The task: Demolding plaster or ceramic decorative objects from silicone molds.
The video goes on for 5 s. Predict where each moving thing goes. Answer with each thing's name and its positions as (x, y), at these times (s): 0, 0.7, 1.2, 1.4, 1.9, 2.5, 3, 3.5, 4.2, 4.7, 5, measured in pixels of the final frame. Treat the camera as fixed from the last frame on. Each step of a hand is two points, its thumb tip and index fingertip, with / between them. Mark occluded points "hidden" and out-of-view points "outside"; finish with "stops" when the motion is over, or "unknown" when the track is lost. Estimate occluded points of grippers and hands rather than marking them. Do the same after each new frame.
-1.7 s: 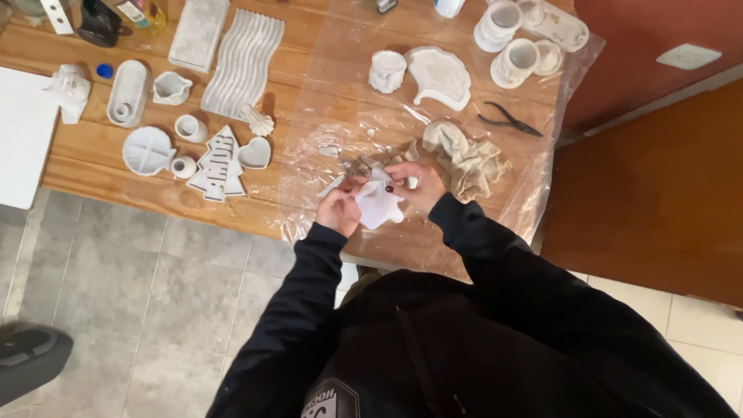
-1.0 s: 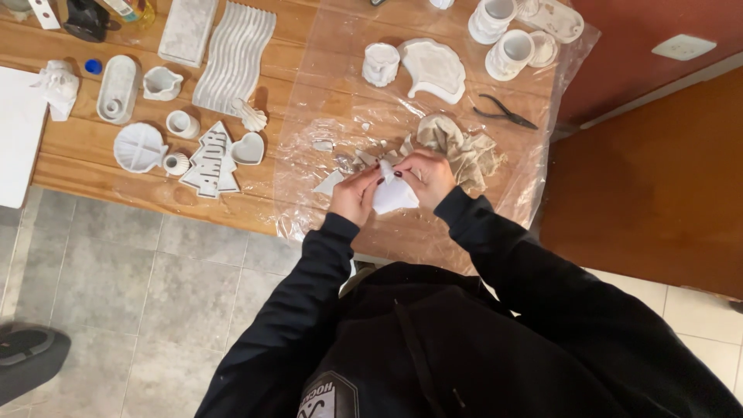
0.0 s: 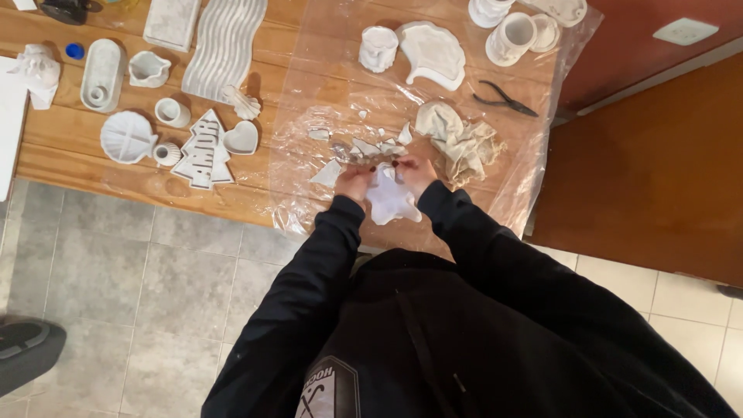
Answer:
white star-shaped silicone mold: (390, 196) (393, 202) (376, 175) (372, 170) (389, 154) (388, 154) (392, 154) (393, 156) (410, 156) (383, 145) (423, 132)
left hand: (373, 171)/(374, 170) (376, 177)/(388, 176) (368, 161)/(366, 160) (365, 155)/(363, 157) (365, 132)/(378, 131) (360, 140)/(376, 138) (372, 158)/(374, 152) (371, 156)/(379, 147) (371, 143)/(392, 151) (347, 145)/(385, 139) (365, 144)/(399, 143)
right hand: (399, 164)/(395, 161) (398, 176)/(393, 176) (387, 188)/(373, 147) (374, 187)/(364, 146) (405, 137)/(379, 139) (405, 126)/(383, 126) (409, 129)/(394, 126) (414, 143)/(398, 145) (419, 157)/(423, 150) (400, 174)/(390, 155) (438, 150)/(422, 124)

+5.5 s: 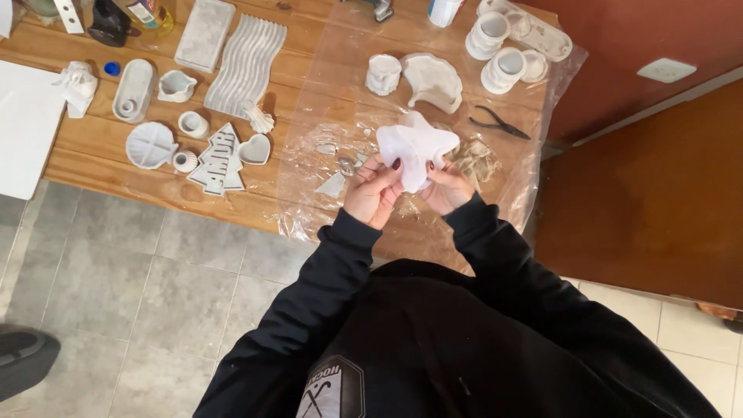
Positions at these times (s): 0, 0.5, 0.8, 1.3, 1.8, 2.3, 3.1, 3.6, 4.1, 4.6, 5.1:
white star-shaped silicone mold: (416, 149) (408, 155) (411, 154) (396, 154) (397, 163) (390, 175) (396, 187) (391, 184) (399, 177) (416, 193) (410, 180)
left hand: (395, 165)/(396, 156) (374, 152)/(385, 145) (380, 167)/(388, 161) (395, 190)/(384, 178) (371, 178)/(377, 175) (365, 168)/(369, 160) (350, 170)/(372, 167) (365, 179)/(359, 175) (362, 159)/(361, 118) (378, 175)/(389, 167) (390, 168)/(395, 156)
right hand: (429, 168)/(417, 145) (421, 164)/(416, 152) (415, 171)/(412, 165) (417, 169)/(413, 166) (424, 166)/(407, 159) (410, 165)/(405, 160) (442, 187)/(432, 173) (420, 179)/(423, 176) (411, 180)/(416, 174) (454, 177)/(416, 173) (428, 158)/(440, 156)

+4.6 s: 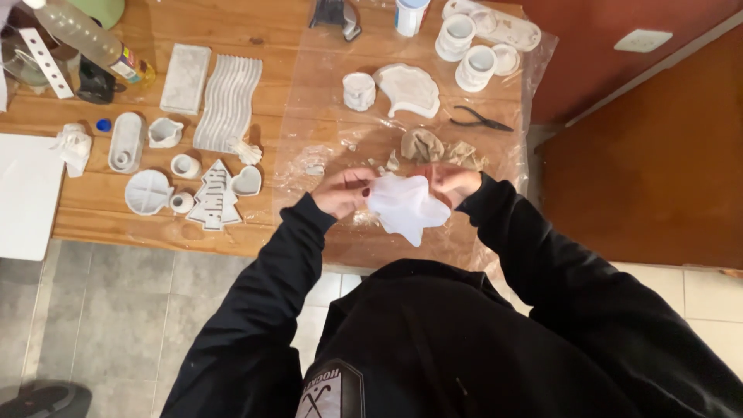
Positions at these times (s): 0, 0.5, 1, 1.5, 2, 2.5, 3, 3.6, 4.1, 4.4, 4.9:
white star-shaped silicone mold: (405, 204) (399, 191) (398, 168) (384, 201) (351, 183) (372, 188) (374, 185) (356, 181) (363, 180) (374, 186) (368, 181)
left hand: (365, 191)/(376, 182) (377, 183)/(379, 171) (378, 174)/(358, 145) (386, 198)/(383, 190) (348, 182)/(347, 177) (363, 188)/(366, 179) (371, 190)/(364, 181) (368, 187)/(361, 171) (369, 188)/(361, 177) (379, 196)/(372, 190) (375, 194)/(363, 181)
right hand: (438, 184)/(403, 184) (416, 167)/(428, 164) (419, 151)/(425, 146) (403, 184)/(407, 186) (407, 181)/(400, 176) (417, 179)/(390, 171) (403, 179)/(413, 178) (412, 196)/(395, 186) (392, 195)/(392, 195) (391, 185)/(390, 191) (400, 193)/(390, 193)

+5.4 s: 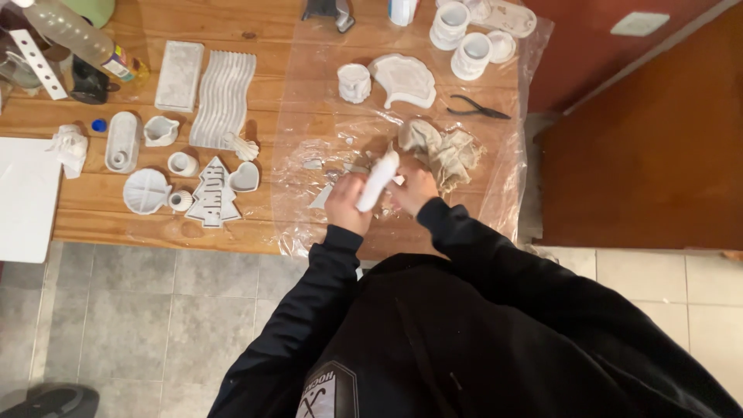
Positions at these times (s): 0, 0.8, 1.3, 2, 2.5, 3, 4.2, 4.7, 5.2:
white star-shaped silicone mold: (378, 181) (362, 190) (741, 189) outside hidden hidden hidden hidden hidden
round shell-shaped silicone mold: (146, 192) (146, 192) (146, 192) (146, 192) (146, 192) (146, 192) (137, 173) outside (336, 153)
left hand: (366, 189)/(364, 179) (361, 211)/(353, 169) (332, 184)/(334, 185) (375, 258)/(374, 249) (325, 343)/(309, 329) (234, 404)/(216, 389) (139, 294)/(137, 280) (168, 242)/(173, 231) (355, 184)/(366, 178)
right hand: (386, 182)/(393, 176) (366, 193)/(364, 180) outside outside (621, 179)/(632, 168) (413, 195)/(429, 170) (222, 211)/(209, 169) (269, 115)/(234, 123) (374, 213)/(363, 147)

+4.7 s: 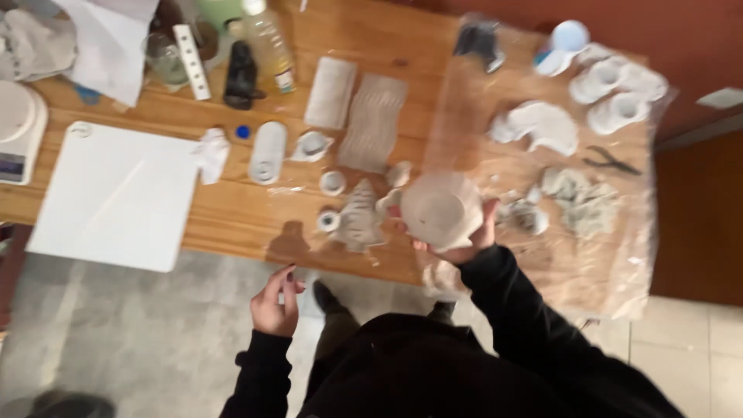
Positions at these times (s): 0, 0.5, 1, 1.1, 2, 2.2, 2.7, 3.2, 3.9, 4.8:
round shell-shaped silicone mold: (441, 209) (554, 255) (541, 254) (544, 256) (538, 261) (531, 261) (520, 253) (517, 258) (530, 258) (523, 264)
left hand: (287, 279)/(292, 266) (478, 242)/(486, 236) (472, 240)/(481, 236) (475, 242)/(485, 237) (471, 249)/(479, 249) (476, 257)/(481, 255) (466, 244)/(460, 243) (474, 240)/(455, 249) (480, 245)/(478, 245) (480, 243)/(468, 242)
right hand: (491, 196)/(410, 180) (512, 282)/(525, 222) (511, 246)/(504, 237) (513, 248)/(505, 235) (506, 258)/(501, 243) (501, 258)/(499, 244) (492, 244)/(500, 234) (508, 243)/(504, 232) (507, 246)/(501, 235) (507, 249)/(491, 243)

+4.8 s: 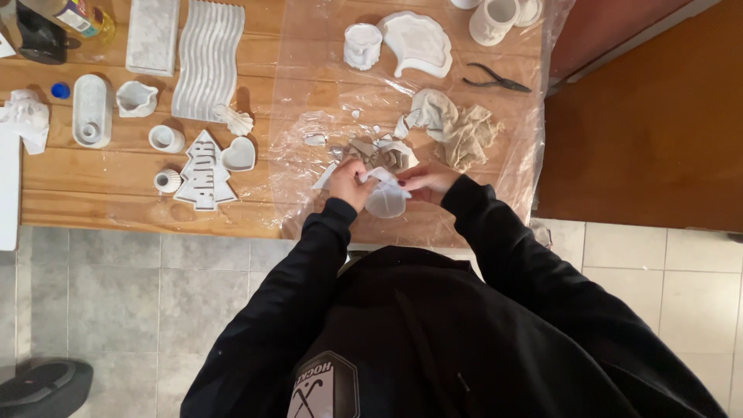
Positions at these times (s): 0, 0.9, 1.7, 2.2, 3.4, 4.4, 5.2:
round shell-shaped silicone mold: (385, 193) (388, 183) (385, 181) (379, 179) (377, 170) (407, 145) (400, 158)
left hand: (375, 178)/(360, 177) (384, 183)/(369, 175) (385, 170)/(369, 175) (382, 169)/(364, 170) (393, 182)/(379, 173) (385, 171)/(380, 151) (397, 173)/(382, 167)
right hand: (403, 181)/(392, 177) (394, 188)/(396, 178) (401, 169)/(404, 165) (396, 170)/(398, 166) (400, 164)/(405, 160) (407, 159)/(414, 160) (398, 172)/(406, 174)

